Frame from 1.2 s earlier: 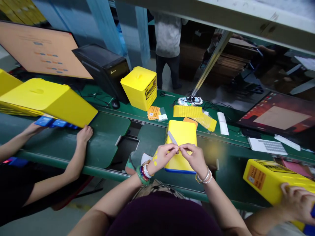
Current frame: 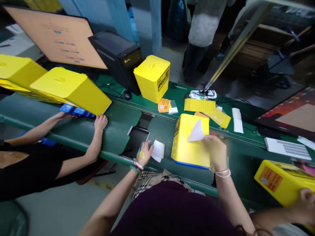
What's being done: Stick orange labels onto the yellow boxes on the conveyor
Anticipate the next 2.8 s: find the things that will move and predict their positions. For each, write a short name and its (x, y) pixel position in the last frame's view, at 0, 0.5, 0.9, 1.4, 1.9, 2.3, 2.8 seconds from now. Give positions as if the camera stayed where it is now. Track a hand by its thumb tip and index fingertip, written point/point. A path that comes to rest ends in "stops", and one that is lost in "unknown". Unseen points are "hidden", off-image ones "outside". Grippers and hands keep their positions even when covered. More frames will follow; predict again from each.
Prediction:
orange printed label: (196, 132) (187, 134) (196, 125) stops
left hand: (154, 146)/(153, 142) (181, 134)/(185, 132) (187, 126)/(184, 127) (186, 123)/(184, 126) stops
right hand: (203, 139)/(202, 139) (201, 138)/(200, 138) (208, 131)/(206, 134) (206, 128)/(205, 129) stops

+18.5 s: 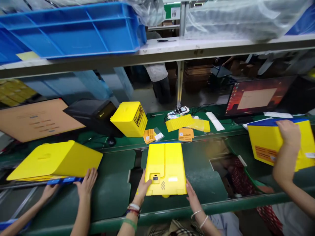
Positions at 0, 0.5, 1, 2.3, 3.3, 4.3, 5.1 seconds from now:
yellow box with blue base: (165, 169) (183, 166) (184, 166) (180, 166) stops
left hand: (116, 170)/(92, 156) (170, 175)/(165, 163) (173, 174)/(172, 164) (160, 192)/(162, 198) (154, 189)/(158, 186) (155, 190)/(160, 187) (151, 201)/(155, 196)
right hand: (187, 183)/(185, 178) (202, 177)/(201, 170) (170, 193)/(169, 190) (162, 190)/(164, 194) (177, 176)/(178, 179) (172, 183)/(175, 178) (172, 185)/(173, 178)

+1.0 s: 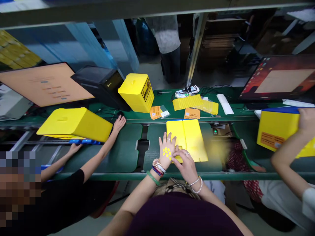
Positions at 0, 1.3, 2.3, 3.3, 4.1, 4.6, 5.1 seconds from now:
yellow box with blue base: (187, 140) (183, 140) (183, 140) (183, 140) (183, 140) (184, 141) (176, 137)
left hand: (177, 145)/(176, 138) (164, 157)/(165, 162) (158, 156)/(162, 154) (159, 156)/(163, 155) (155, 164)/(159, 161) (174, 151)/(168, 143) (166, 130)/(169, 125)
right hand: (173, 158)/(173, 157) (166, 156)/(167, 159) (179, 148)/(179, 150) (174, 153)/(177, 149) (174, 155)/(176, 149) (175, 155)/(176, 150) (180, 145)/(180, 140)

